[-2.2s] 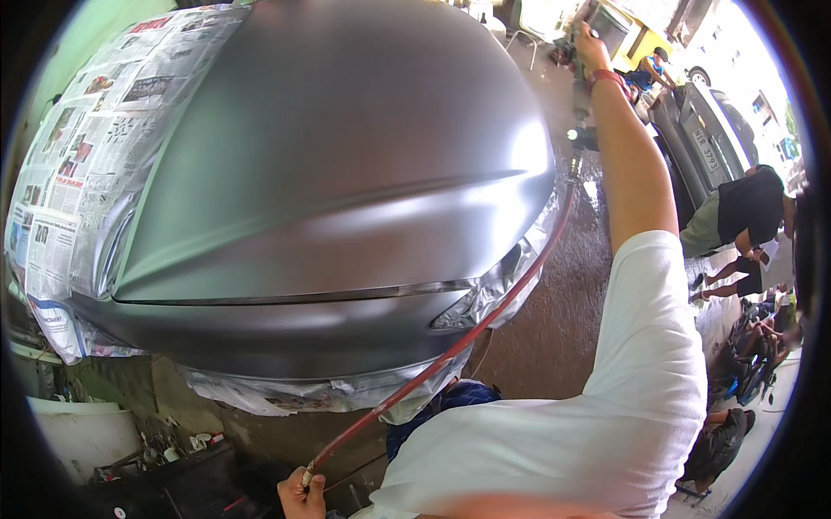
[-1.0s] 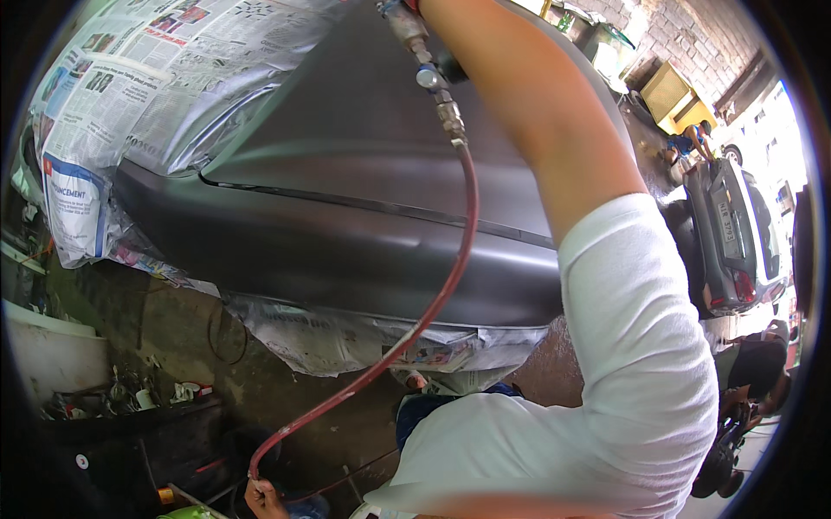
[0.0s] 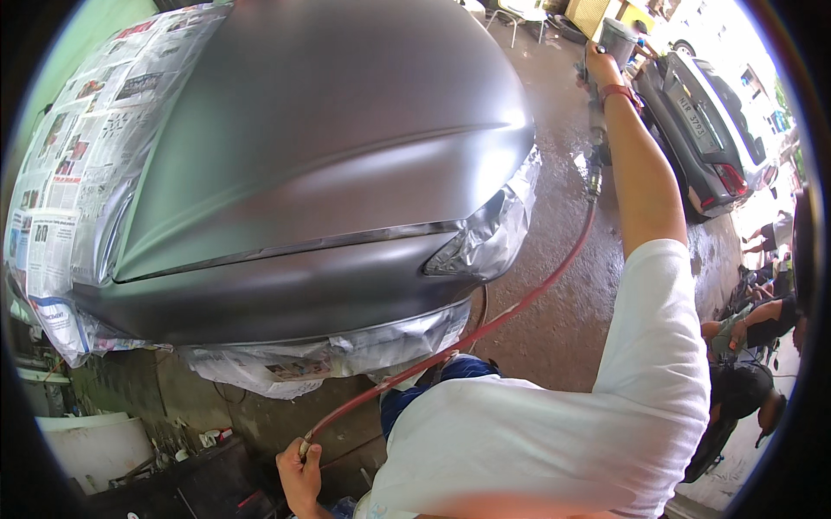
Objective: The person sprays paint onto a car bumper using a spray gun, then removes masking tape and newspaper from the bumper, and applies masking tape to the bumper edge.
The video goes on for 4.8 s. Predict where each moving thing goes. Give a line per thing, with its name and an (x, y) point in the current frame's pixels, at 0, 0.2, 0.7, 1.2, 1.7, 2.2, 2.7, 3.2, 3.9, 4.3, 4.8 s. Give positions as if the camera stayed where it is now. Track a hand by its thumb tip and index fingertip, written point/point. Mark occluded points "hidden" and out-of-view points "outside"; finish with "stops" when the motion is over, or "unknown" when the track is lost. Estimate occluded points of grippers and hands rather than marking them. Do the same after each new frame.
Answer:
metal spray gun with paint cup: (597, 58) (549, 45) (269, 67) (235, 121) (527, 48) (598, 86) (252, 120) (158, 203) (587, 100) (616, 123) (209, 200)
red air hose: (478, 335) (460, 353) (332, 361) (343, 389) (446, 375) (480, 376) (361, 404) (360, 425) (478, 409) (494, 414) (428, 456)
left hand: (318, 441)/(305, 459) (300, 442)/(291, 461) (233, 480)/(247, 490) (224, 478)/(238, 487) (281, 437)/(271, 452) (310, 437)/(296, 449) (239, 458)/(243, 469) (232, 464)/(240, 475) (309, 431)/(298, 436) (325, 437)/(314, 441) (276, 444)/(272, 451)
right hand: (585, 37)/(579, 64) (539, 20)/(536, 49) (193, 23)/(214, 34) (156, 69)/(166, 99) (521, 20)/(516, 40) (581, 65)/(582, 94) (180, 68)/(197, 103) (75, 162)/(96, 193) (589, 73)/(575, 92) (600, 105)/(606, 134) (145, 150)/(178, 190)

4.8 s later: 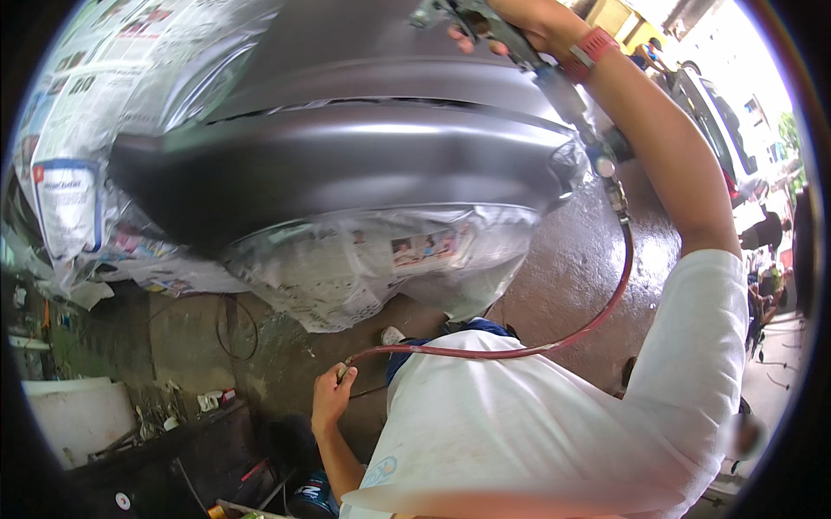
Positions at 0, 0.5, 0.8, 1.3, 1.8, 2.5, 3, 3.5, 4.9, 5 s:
metal spray gun with paint cup: (493, 26) (310, 55) (540, 59) (653, 121) (642, 142) (653, 148) (645, 135) (647, 134) outside outside
red air hose: (535, 350) (480, 356) (528, 365) (559, 338) (556, 357) (544, 345) (556, 308) (555, 306) (491, 200) (459, 173)
left hand: (354, 367)/(342, 381) (320, 389)/(319, 403) (360, 362)/(349, 373) (422, 340)/(403, 349) (420, 338)/(399, 347) (422, 332)/(400, 340) (448, 327)/(427, 336) (455, 327)/(437, 340) (339, 327)/(327, 336) (301, 319)/(294, 330)
right hand: outside/(443, 10) outside/(218, 48) (542, 21)/(530, 52) (661, 105)/(650, 117) (650, 128)/(632, 142) (660, 139)/(645, 148) (649, 121)/(635, 134) (660, 132)/(636, 131) outside outside

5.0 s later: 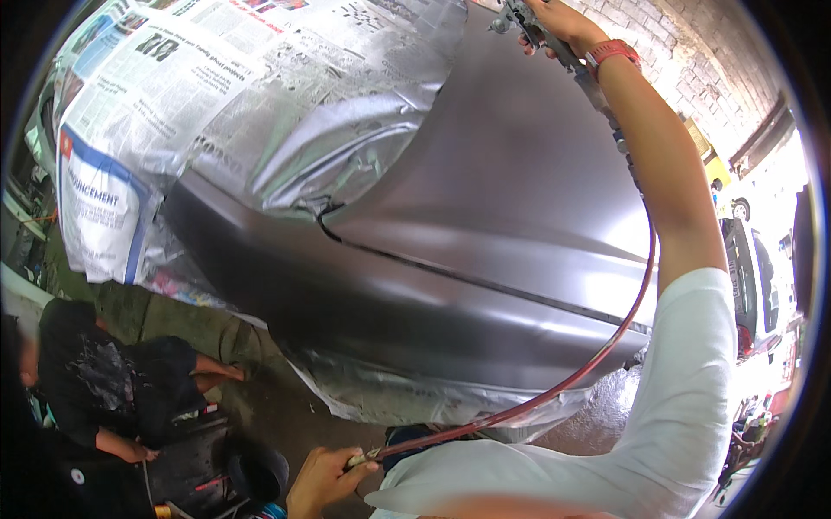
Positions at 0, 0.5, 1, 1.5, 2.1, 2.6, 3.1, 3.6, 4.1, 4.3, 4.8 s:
metal spray gun with paint cup: (530, 26) outside (511, 32) (469, 206) (502, 13) outside (432, 5) (366, 269) (524, 416) (376, 420) (332, 480)
red air hose: (571, 380) (511, 338) (553, 405) (526, 489) (378, 423) (299, 334) (318, 405) outside (339, 510) (319, 496) (305, 509)
left hand: (377, 466)/(361, 466) (314, 447)/(311, 451) (333, 457)/(314, 459) (328, 500)/(310, 500) (189, 424)/(179, 427) (123, 361)/(124, 375) (138, 366)/(142, 368) (194, 425)/(183, 419) (198, 438)/(192, 439) (190, 435)/(184, 441) (199, 428)/(193, 429)
right hand: outside/(539, 30) outside outside/(503, 31) (421, 151)/(435, 189) outside/(490, 18) outside/(437, 5) (403, 8)/(437, 31) (319, 212)/(406, 254) (581, 398)/(555, 332) (149, 243)/(321, 209) (252, 461)/(315, 401)

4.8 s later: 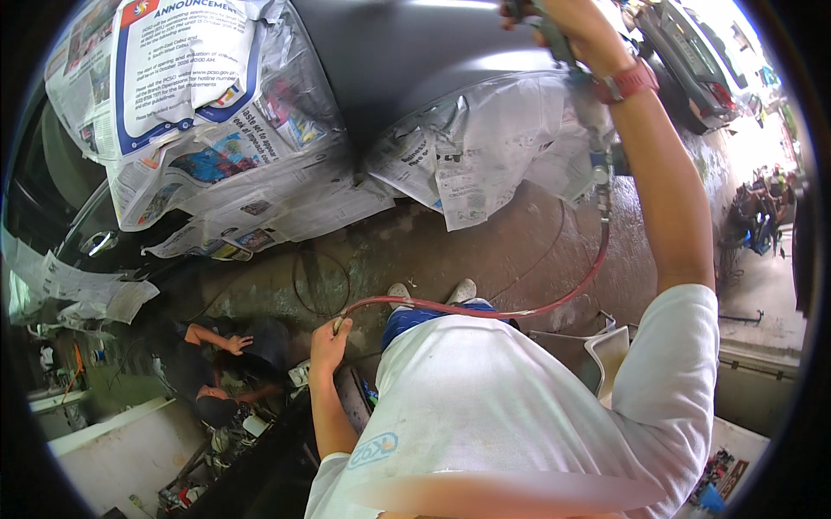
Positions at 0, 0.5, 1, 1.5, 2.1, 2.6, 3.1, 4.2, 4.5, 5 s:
metal spray gun with paint cup: (552, 29) (632, 88) (405, 90) (589, 143) (441, 165) (401, 203) (504, 137) (655, 92) (621, 76) (668, 64)
red air hose: (500, 315) (481, 314) (425, 315) (437, 320) (392, 315) (398, 314) (421, 312) (530, 276) (521, 266) (578, 254)
left hand: (349, 319)/(341, 334) (350, 307)/(342, 319) (320, 323)/(317, 339) (338, 316)/(331, 332) (328, 330)/(327, 345) (337, 326)/(333, 341) (353, 316)/(346, 329) (448, 270)/(432, 288) (448, 268)/(432, 284) (479, 239)/(459, 253)
right hand: outside (634, 59)/(612, 79) (420, 56)/(395, 81) (589, 133)/(570, 144) (432, 180)/(432, 162) (390, 222)/(398, 207) (491, 149)/(489, 153) (662, 93)/(644, 102) (634, 68)/(608, 82) (676, 55)/(661, 62)

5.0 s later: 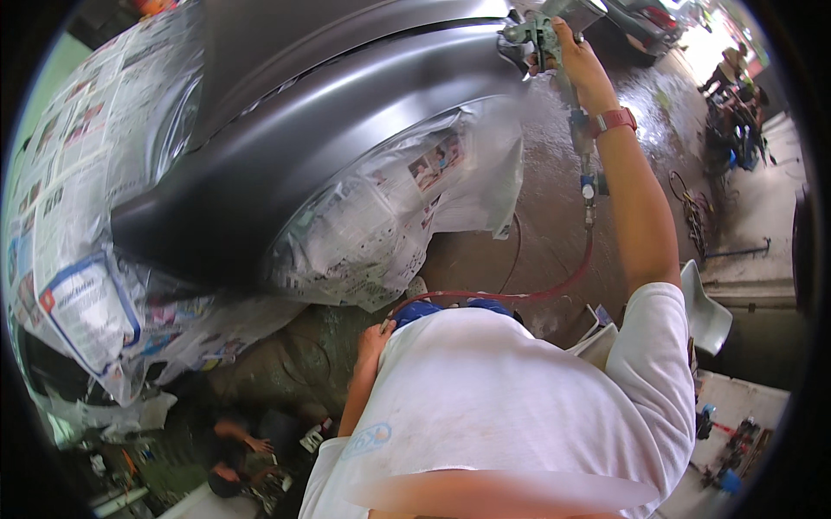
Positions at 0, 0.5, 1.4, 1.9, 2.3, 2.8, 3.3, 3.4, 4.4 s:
metal spray gun with paint cup: (545, 39) (579, 99) (582, 125) (579, 100) (579, 52) (577, 133) (556, 129) (548, 123) (562, 34)
red air hose: (513, 297) (494, 298) (503, 276) (531, 237) (536, 203) (567, 211) (582, 216) (583, 212) (583, 183)
left hand: (395, 321)/(385, 333) (404, 311)/(394, 327) (446, 297)/(434, 318) (487, 255)/(475, 277) (509, 231)/(501, 254) (563, 226)/(558, 244) (584, 225)/(583, 241) (586, 222)/(586, 237) (594, 205)/(594, 222)
right hand: (552, 20)/(534, 42) (581, 99)/(565, 113) (586, 129)/(575, 131) (584, 101)/(573, 111) (578, 46)/(574, 56) (585, 137)/(575, 135) (565, 133)/(556, 135) (556, 126)/(548, 130) (565, 34)/(559, 41)

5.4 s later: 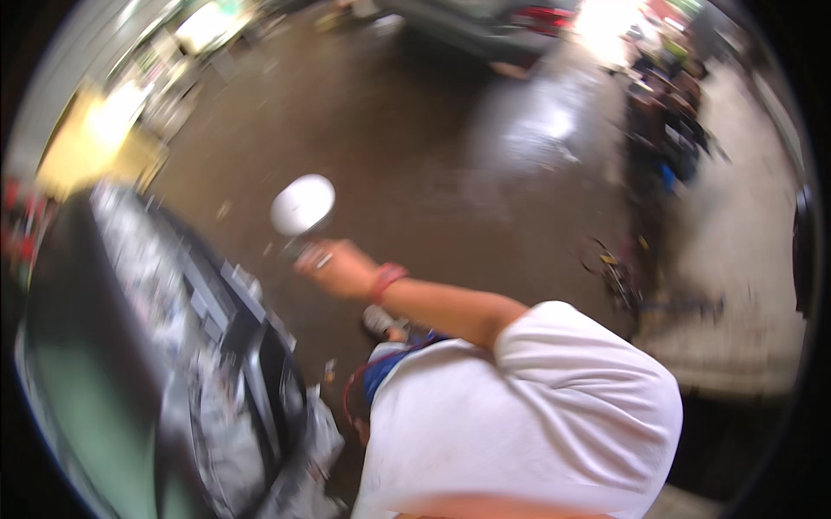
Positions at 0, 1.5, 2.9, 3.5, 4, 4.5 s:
metal spray gun with paint cup: (301, 236) outside outside (197, 14) (194, 71) (199, 95)
red air hose: (353, 379) (359, 166) (275, 91) (191, 68) (197, 89) (210, 104)
left hand: (350, 405)/(355, 410) (369, 213)/(383, 227) (285, 105)/(282, 118) (212, 109)/(213, 120) (262, 34)/(269, 35) (233, 37)/(238, 39)
right hand: (305, 264)/(309, 259) outside outside (190, 16)/(194, 19) (192, 75)/(191, 74) (198, 97)/(200, 97)

